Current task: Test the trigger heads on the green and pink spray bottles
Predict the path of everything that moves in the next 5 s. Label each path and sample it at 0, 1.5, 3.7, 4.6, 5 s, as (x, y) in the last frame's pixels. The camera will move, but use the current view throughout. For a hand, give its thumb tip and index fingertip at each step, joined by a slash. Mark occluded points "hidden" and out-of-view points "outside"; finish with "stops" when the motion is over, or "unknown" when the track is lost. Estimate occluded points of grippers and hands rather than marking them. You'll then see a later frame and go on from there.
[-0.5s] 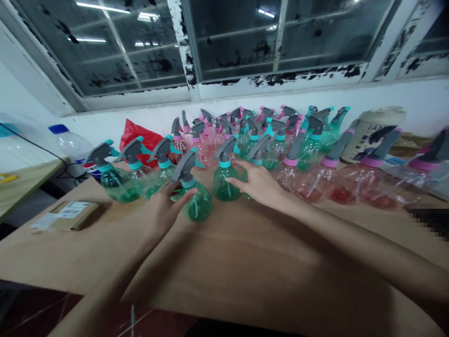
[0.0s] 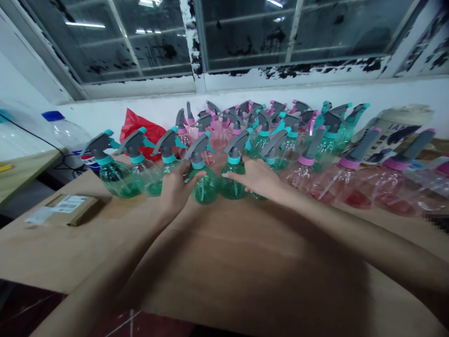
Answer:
green spray bottle: (234, 174) (323, 254) (301, 208) (304, 207) (305, 206)
right hand: (225, 174)/(239, 162) (321, 290)/(297, 229) (323, 239)/(306, 219) stops

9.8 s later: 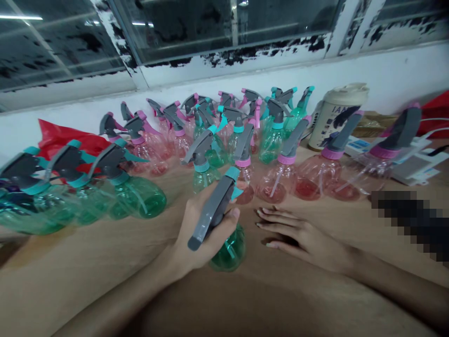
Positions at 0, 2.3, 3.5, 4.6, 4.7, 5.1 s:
green spray bottle: hidden (222, 231) (165, 214) (176, 186) (176, 185) (170, 187)
green spray bottle: (204, 173) (204, 173) (204, 173) (206, 185) (205, 187) (210, 212)
right hand: (272, 247)/(257, 228) (272, 246)/(257, 226) (231, 217)/(231, 201) (197, 191)/(214, 174) (196, 193)/(214, 176) (202, 222)/(222, 199)

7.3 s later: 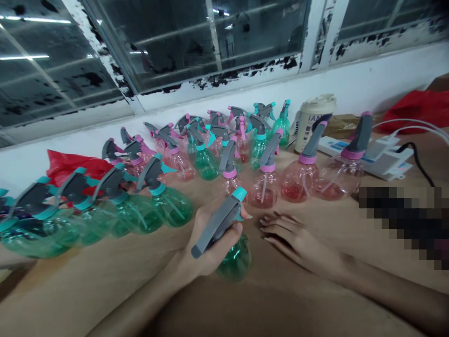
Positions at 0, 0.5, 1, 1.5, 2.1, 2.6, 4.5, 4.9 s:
left hand: (239, 226)/(247, 223) (238, 226)/(253, 206) unknown

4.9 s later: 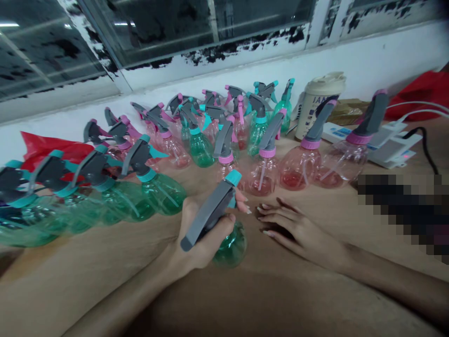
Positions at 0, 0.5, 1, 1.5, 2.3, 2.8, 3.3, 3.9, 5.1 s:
green spray bottle: (224, 232) (228, 232) (228, 232) (227, 235) (229, 235) (219, 233) (210, 231) (196, 194) (193, 186)
pink spray bottle: (225, 167) (225, 167) (225, 167) (225, 167) (225, 167) (225, 167) (225, 167) (225, 179) (233, 206)
left hand: (234, 215)/(246, 212) (235, 218)/(250, 202) (236, 221)/(256, 206) (239, 213)/(244, 213) (250, 221)/(256, 193) unknown
right hand: (270, 235)/(259, 226) (271, 235)/(258, 226) (271, 235)/(259, 226) (271, 235)/(258, 224) (270, 235)/(258, 223) (270, 235)/(259, 227) (268, 233)/(259, 226) (237, 186)/(243, 161) (231, 211)/(241, 180)

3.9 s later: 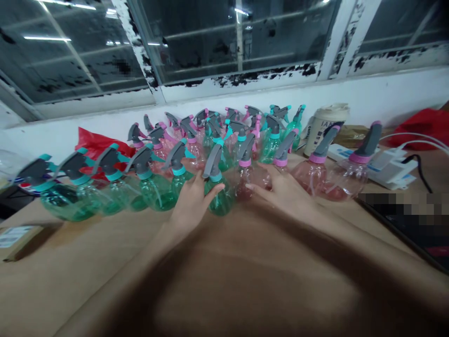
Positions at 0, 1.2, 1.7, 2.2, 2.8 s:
pink spray bottle: (246, 176) (251, 197) (264, 220) (280, 235) (263, 225)
left hand: (221, 185)/(213, 178) (216, 178)/(210, 167) (230, 217)/(226, 195) unknown
right hand: (252, 185)/(258, 166) (246, 206)/(255, 182) (256, 234)/(263, 204) (269, 250)/(275, 217) (248, 249)/(264, 209)

